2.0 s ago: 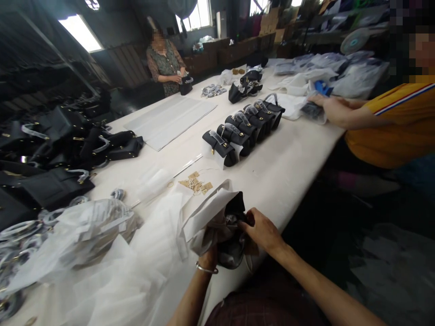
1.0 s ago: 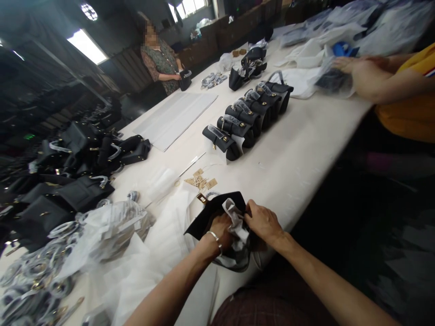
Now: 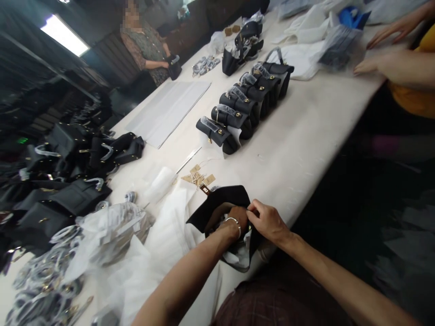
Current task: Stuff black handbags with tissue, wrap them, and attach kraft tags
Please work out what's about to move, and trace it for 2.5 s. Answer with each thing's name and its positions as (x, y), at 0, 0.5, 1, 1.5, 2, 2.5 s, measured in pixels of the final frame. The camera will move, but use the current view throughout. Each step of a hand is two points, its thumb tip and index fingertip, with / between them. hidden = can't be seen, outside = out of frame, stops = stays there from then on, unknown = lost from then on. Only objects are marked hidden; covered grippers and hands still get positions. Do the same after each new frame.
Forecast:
black handbag with gold clasp: (224, 223) (226, 232) (228, 224) (223, 233) (221, 215) (224, 217)
crumpled white stuffing tissue: (237, 249) (239, 247) (236, 251) (237, 259) (230, 237) (232, 236)
left hand: (247, 221)/(248, 224) (237, 229)/(239, 225) (248, 218)/(248, 223) (241, 224)/(248, 221) (219, 217)/(226, 200) (226, 212)/(234, 206)
right hand: (251, 212)/(250, 214) (253, 215)/(256, 224) (253, 213)/(254, 222) (252, 210)/(245, 209) (240, 208)/(239, 198) (244, 207)/(239, 199)

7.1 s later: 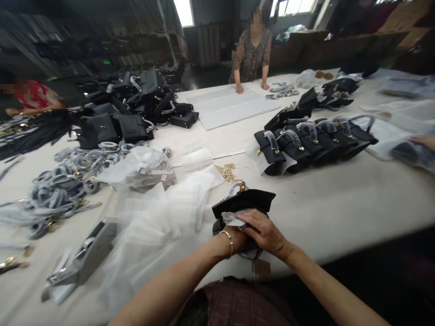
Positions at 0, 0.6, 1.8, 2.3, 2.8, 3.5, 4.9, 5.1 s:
black handbag with gold clasp: (243, 217) (245, 224) (245, 220) (246, 215) (248, 220) (248, 216) hidden (239, 207)
crumpled white stuffing tissue: (235, 220) (246, 235) hidden hidden hidden hidden hidden hidden
left hand: (251, 234)/(253, 231) (242, 230)/(243, 227) (241, 235)/(238, 225) (240, 197)/(237, 198) (243, 208)/(243, 204) (240, 214)/(240, 203) (196, 160)/(190, 163) (195, 160)/(193, 160)
right hand: (245, 226)/(238, 213) (248, 220)/(240, 214) (254, 232)/(250, 226) (245, 201)/(246, 200) (247, 204)/(251, 214) (242, 210)/(237, 205) unknown

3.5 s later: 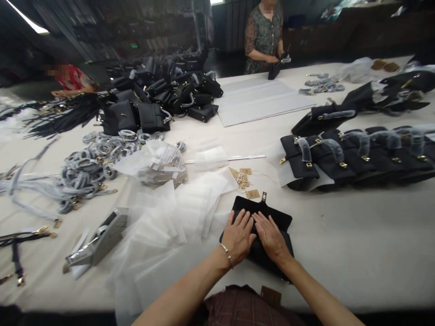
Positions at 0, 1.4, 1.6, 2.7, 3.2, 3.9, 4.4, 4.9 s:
black handbag with gold clasp: (262, 234) hidden (252, 220) (256, 228) (255, 230) (257, 225) (256, 228) (257, 230)
white foam wrapping sheet: hidden (208, 154) (207, 152) (268, 249) (265, 244) (261, 233) (259, 237) (259, 240)
left hand: (253, 231)/(253, 217) (210, 159)/(203, 161) (208, 158)/(206, 158) (257, 232)/(252, 230) (253, 229)/(246, 225) (253, 238)/(256, 237) (258, 242)/(261, 239) (255, 241)/(257, 236)

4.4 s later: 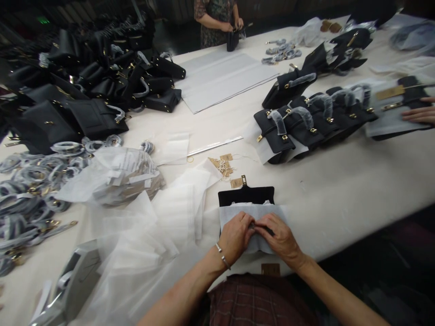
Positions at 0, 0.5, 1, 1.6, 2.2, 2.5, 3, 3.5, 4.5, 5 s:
black handbag with gold clasp: (248, 216) (250, 217) (253, 223) (255, 230) (255, 233) (249, 219) (250, 199) (249, 204) (250, 208) (250, 210)
white foam wrapping sheet: (253, 225) (253, 226) (257, 232) (260, 241) (260, 245) (254, 221) (255, 202) (252, 207) (253, 214) (253, 215)
kraft paper tag: (271, 270) (271, 270) (271, 270) (271, 270) (271, 270) (271, 270) (267, 271) (254, 160) (235, 151) (235, 151)
left hand: (253, 230)/(255, 226) (250, 228)/(251, 223) (254, 233)/(253, 230) (254, 236)/(252, 235) (261, 260)/(257, 243) (254, 252)/(259, 229) (253, 231)/(257, 208) (255, 231)/(257, 210) (255, 231)/(253, 210) (254, 231)/(253, 212)
right hand: (258, 226)/(256, 226) (253, 227)/(255, 226) (257, 232)/(256, 230) (259, 236)/(257, 236) (267, 250)/(258, 237) (274, 242)/(260, 227) (273, 277)/(265, 270) (248, 164)/(251, 162) (256, 206)/(253, 205) (254, 208)/(252, 206)

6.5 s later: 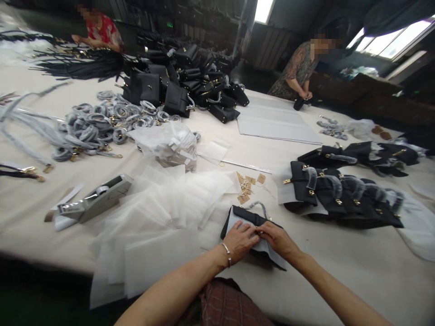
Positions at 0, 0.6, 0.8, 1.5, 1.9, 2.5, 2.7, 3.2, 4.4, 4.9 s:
black handbag with gold clasp: (253, 233) (253, 235) (253, 234) (259, 235) (270, 228) stops
white foam wrapping sheet: (254, 238) (255, 240) (253, 238) (260, 241) (266, 239) stops
kraft paper tag with string: (243, 198) (243, 198) (243, 198) (243, 198) (241, 197) (251, 208) (255, 219) (279, 263) (274, 256) (282, 274)
left hand: (255, 242)/(259, 237) (256, 243)/(261, 239) (255, 244)/(262, 239) (256, 248)/(259, 232) (240, 199)/(239, 197) (260, 199)/(252, 199) (271, 218)/(265, 218) (269, 214)/(257, 217) (247, 237)/(251, 238) (239, 222)/(242, 222)
right hand: (261, 232)/(256, 232) (263, 234)/(258, 236) (261, 231)/(260, 236) (282, 255)/(276, 245) (256, 223)/(250, 221) (258, 218)/(267, 202) (257, 221)/(255, 207) (279, 251)/(272, 245) (276, 244)/(271, 241) (281, 262)/(278, 261)

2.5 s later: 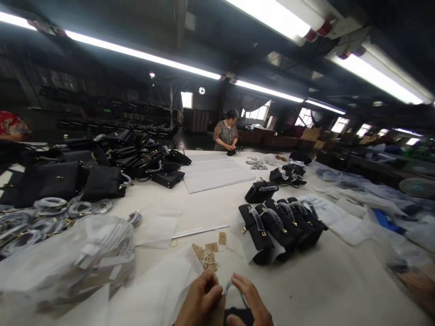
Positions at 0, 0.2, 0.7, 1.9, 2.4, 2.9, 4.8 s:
black handbag with gold clasp: (239, 317) (239, 317) (239, 317) (239, 317) (239, 317) (239, 317) outside
kraft paper tag with string: (217, 310) outside outside outside outside outside outside
left hand: (221, 287)/(213, 293) (237, 319)/(231, 324) (230, 316)/outside outside outside outside (220, 315)/(228, 306)
right hand: (230, 322)/(231, 284) outside/(220, 304) outside outside outside outside (227, 309)/(229, 306)

